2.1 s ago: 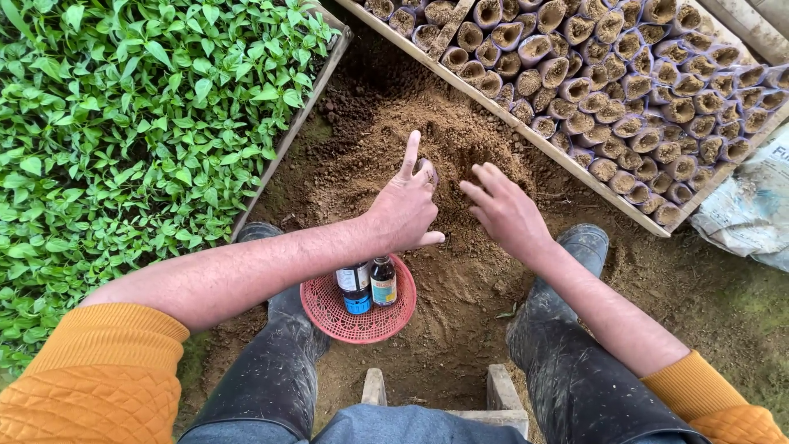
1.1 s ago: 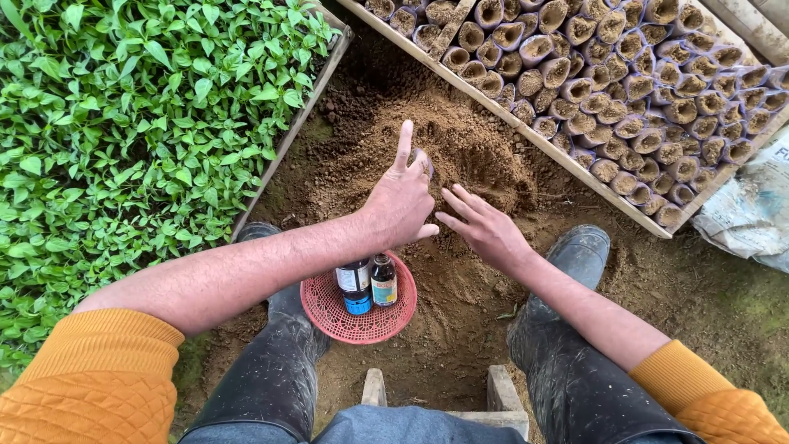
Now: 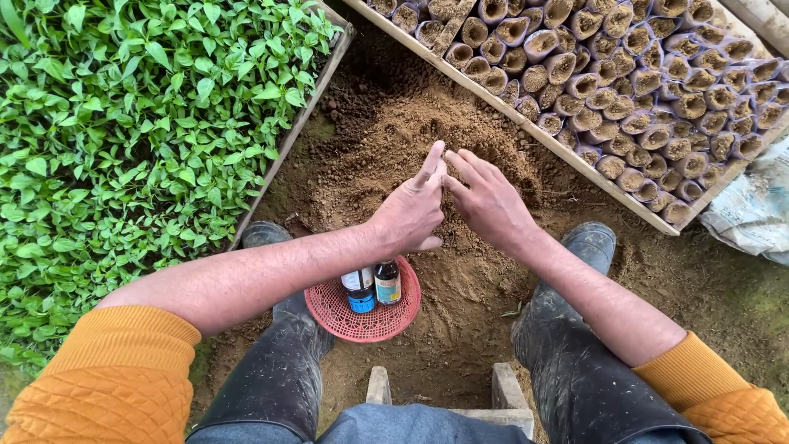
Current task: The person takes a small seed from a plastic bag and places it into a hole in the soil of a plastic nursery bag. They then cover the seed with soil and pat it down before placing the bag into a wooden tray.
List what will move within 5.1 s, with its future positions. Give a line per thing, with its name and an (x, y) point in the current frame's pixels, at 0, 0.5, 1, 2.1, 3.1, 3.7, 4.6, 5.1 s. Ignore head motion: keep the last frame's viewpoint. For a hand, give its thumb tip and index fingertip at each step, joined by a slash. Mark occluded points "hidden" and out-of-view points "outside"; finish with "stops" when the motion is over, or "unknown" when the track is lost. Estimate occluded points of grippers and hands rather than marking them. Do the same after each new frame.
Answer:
small purple plastic nursery bag of soil: (440, 176) (429, 171) (430, 167) (446, 173) (458, 181) (403, 171) (458, 178) (445, 175)
left hand: (436, 239)/(411, 201) (437, 238)/(401, 209) (445, 238)/(408, 213) (418, 160)/(410, 179) (448, 148)/(470, 168) (391, 141)/(414, 156) (442, 152)/(467, 169) (434, 145)/(458, 161)
right hand: (457, 195)/(441, 177) (486, 197)/(469, 194) (474, 187)/(459, 159) (460, 184)/(455, 179) (466, 197)/(469, 181) (472, 193)/(449, 177) (494, 188)/(476, 151) (489, 196)/(467, 178)

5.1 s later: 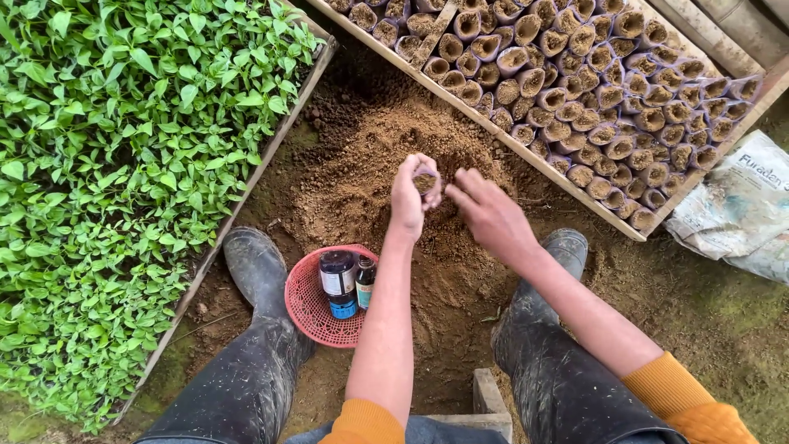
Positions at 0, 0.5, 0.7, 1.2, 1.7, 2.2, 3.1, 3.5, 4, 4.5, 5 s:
small purple plastic nursery bag of soil: (424, 184) (430, 184) (444, 183) (437, 181) (413, 175) (416, 178) (442, 184) (387, 171) (415, 178) (440, 183) (439, 183)
left hand: (414, 155)/(437, 170) (411, 154)/(441, 176) (429, 155)/(458, 176) (434, 160)/(449, 173) (411, 152)/(425, 163) (403, 149)/(427, 170) (430, 154)/(451, 173) (373, 143)/(394, 154) (405, 150)/(425, 165) (433, 154)/(451, 164) (434, 157)/(454, 169)
right hand: (467, 205)/(446, 187) (483, 182)/(476, 168) (464, 189)/(448, 174) (482, 184)/(475, 162) (468, 199)/(454, 194) (486, 181)/(473, 164) (458, 199)/(435, 183) (457, 214)/(428, 200) (471, 176)/(462, 165) (463, 188)/(444, 174) (464, 195)/(436, 179)

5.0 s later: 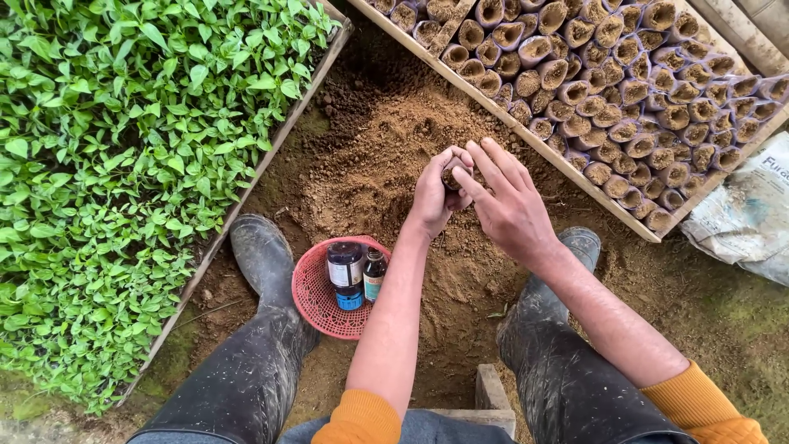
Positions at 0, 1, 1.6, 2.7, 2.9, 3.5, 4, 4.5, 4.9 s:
small purple plastic nursery bag of soil: (454, 176) (419, 169) (457, 177) (454, 179) (439, 176) (425, 169) (452, 178) (459, 186) (458, 192)
left hand: (450, 149)/(470, 162) (403, 141)/(433, 157) (450, 151)/(471, 171) (455, 153)/(469, 175) (433, 149)/(453, 165) (416, 149)/(436, 161) (448, 156)/(466, 172) (461, 160)/(478, 178) (461, 168)/(479, 183)
right hand: (480, 189)/(453, 172) (490, 176)/(480, 167) (485, 190)/(462, 166) (484, 193)/(448, 175) (494, 186)/(472, 160) (478, 187)/(473, 175) (497, 191)/(478, 163) (485, 202)/(455, 176) (485, 201)/(445, 184)

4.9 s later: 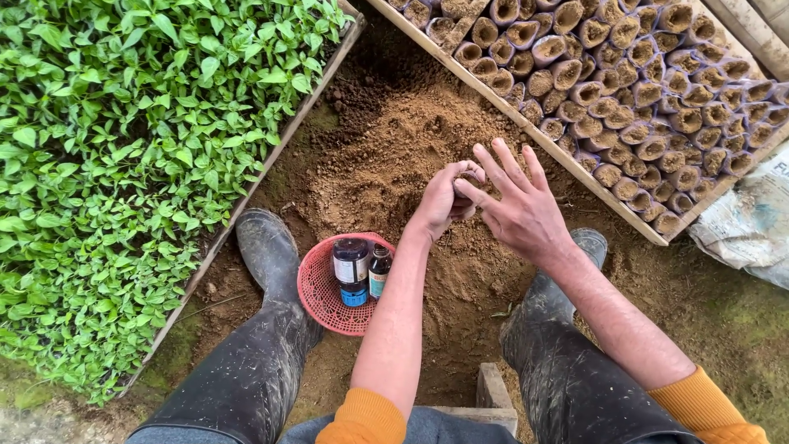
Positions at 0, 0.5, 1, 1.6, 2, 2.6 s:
small purple plastic nursery bag of soil: (465, 190) (453, 179) (419, 163) (453, 174) (467, 179) (466, 180)
left hand: (468, 166)/(487, 182) (453, 155)/(473, 171) (413, 141)/(434, 153) (446, 154)/(466, 167) (466, 153)/(486, 172) (468, 159)/(487, 175)
right hand: (492, 199)/(453, 181) (492, 195)/(456, 166) (483, 189)/(470, 189) (512, 179)/(497, 153) (484, 196)/(463, 168) (497, 199)/(462, 172)

